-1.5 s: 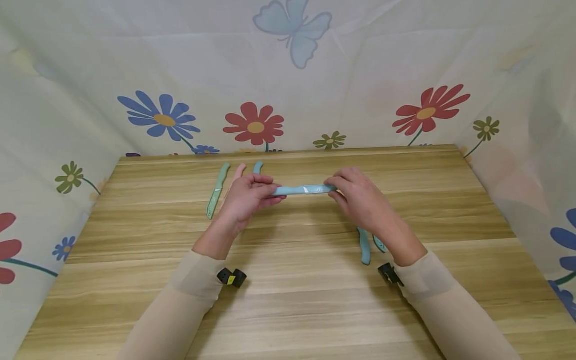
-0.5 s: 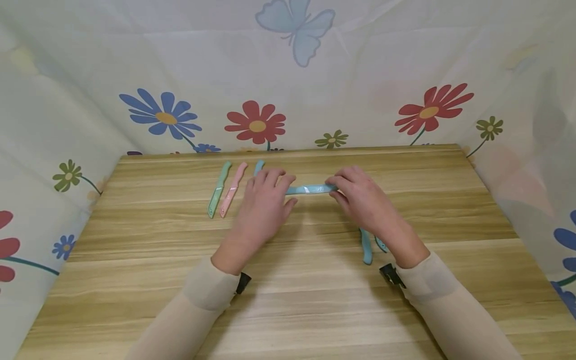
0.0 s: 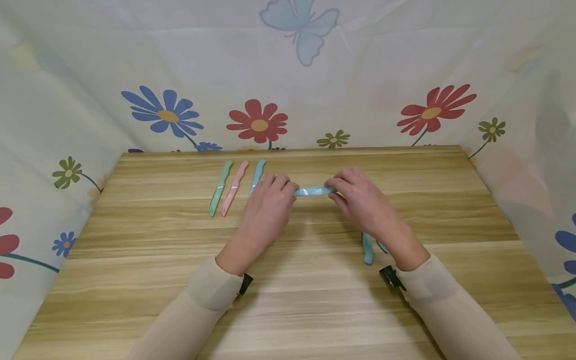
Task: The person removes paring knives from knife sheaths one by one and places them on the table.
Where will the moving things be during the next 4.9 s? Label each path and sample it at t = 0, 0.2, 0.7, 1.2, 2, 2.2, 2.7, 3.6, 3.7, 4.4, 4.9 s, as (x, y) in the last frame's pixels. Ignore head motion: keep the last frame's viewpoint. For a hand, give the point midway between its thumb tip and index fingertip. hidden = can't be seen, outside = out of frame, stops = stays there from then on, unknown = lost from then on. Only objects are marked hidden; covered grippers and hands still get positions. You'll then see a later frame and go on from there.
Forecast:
blue-handled paring knife: (300, 192) (300, 192) (303, 199) stops
blue knife sheath: (321, 191) (321, 191) (322, 198) stops
left hand: (290, 193) (289, 193) (291, 199) (295, 203) (295, 204) (296, 204) (296, 204) (294, 204) stops
right hand: (321, 193) (321, 194) (314, 195) (310, 204) stops

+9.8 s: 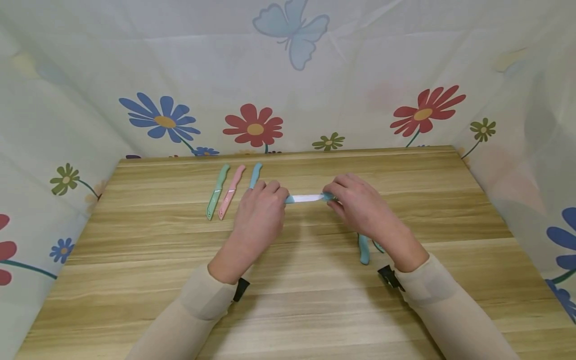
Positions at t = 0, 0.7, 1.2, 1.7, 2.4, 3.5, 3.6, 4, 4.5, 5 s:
blue-handled paring knife: (292, 199) (290, 200) (292, 203) (299, 206) (325, 214) (346, 212) (346, 212) (343, 228) (346, 232) (348, 249)
blue knife sheath: (328, 197) (333, 196) (341, 197) (347, 197) (353, 220) (352, 237) stops
left hand: (278, 199) (275, 198) (277, 200) (287, 203) (308, 209) (330, 218) (331, 217) (333, 217) (334, 218) (329, 222)
right hand: (318, 200) (323, 196) (330, 197) (333, 194) (337, 203) (342, 218) (343, 219) (344, 222) (344, 221) (340, 217)

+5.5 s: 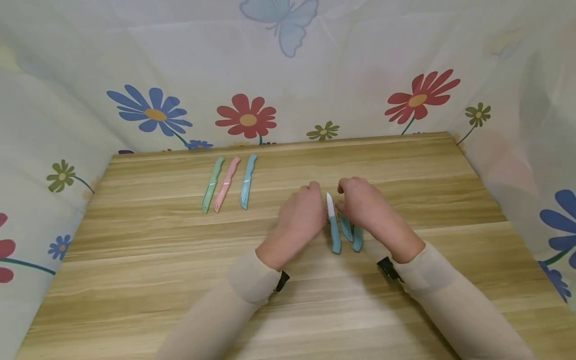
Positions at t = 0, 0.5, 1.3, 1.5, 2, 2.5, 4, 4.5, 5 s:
blue-handled paring knife: (248, 173) (248, 173) (249, 176) (249, 177) (249, 179) (251, 179) (261, 179) (261, 178) (264, 171)
blue knife sheath: (245, 195) (245, 195) (245, 195) (245, 195) (245, 197) (246, 196) (268, 189) (267, 189) (273, 183)
left hand: (312, 201) (300, 193) (256, 172) (250, 167) (248, 161) (249, 157) (245, 163) (245, 162) (250, 159)
right hand: (332, 198) (322, 190) (301, 192) (297, 194) (293, 196) (291, 196) (268, 199) (270, 197) (277, 192)

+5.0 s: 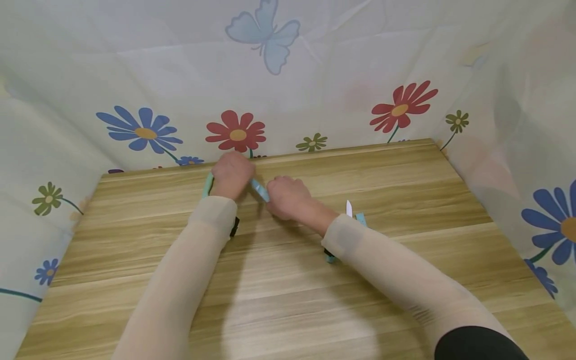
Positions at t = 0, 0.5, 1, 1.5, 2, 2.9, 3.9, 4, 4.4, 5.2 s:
blue-handled paring knife: (255, 183) (259, 176) (262, 175) (268, 181) (274, 185) (278, 190) stops
blue knife sheath: (264, 194) (271, 188) (278, 187) (289, 188) (296, 189) stops
left hand: (241, 172) (245, 162) (246, 162) (251, 171) (250, 173) (258, 185) (256, 183) (254, 180) (256, 178) (269, 191)
right hand: (268, 202) (275, 198) (281, 196) (291, 194) (298, 193) (302, 187) stops

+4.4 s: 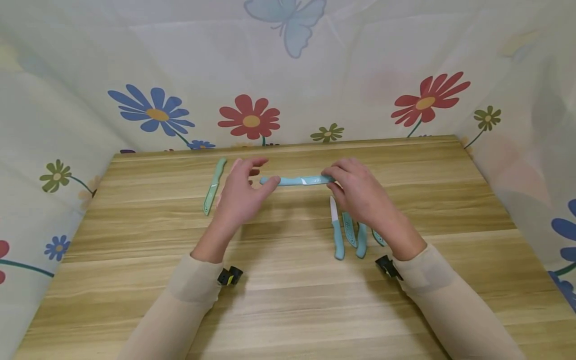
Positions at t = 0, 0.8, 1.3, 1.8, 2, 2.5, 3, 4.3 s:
blue-handled paring knife: (292, 182) (291, 185) (291, 188) (292, 188) (292, 188) (293, 189) (297, 195) (302, 201)
blue knife sheath: (317, 180) (314, 183) (311, 186) (312, 186) (312, 186) (313, 188) (316, 194) (313, 200)
left hand: (269, 169) (282, 183) (286, 189) (284, 190) (283, 190) (284, 191) (287, 196) (292, 202)
right hand: (318, 181) (316, 184) (312, 188) (314, 187) (314, 187) (314, 189) (308, 192) (305, 201)

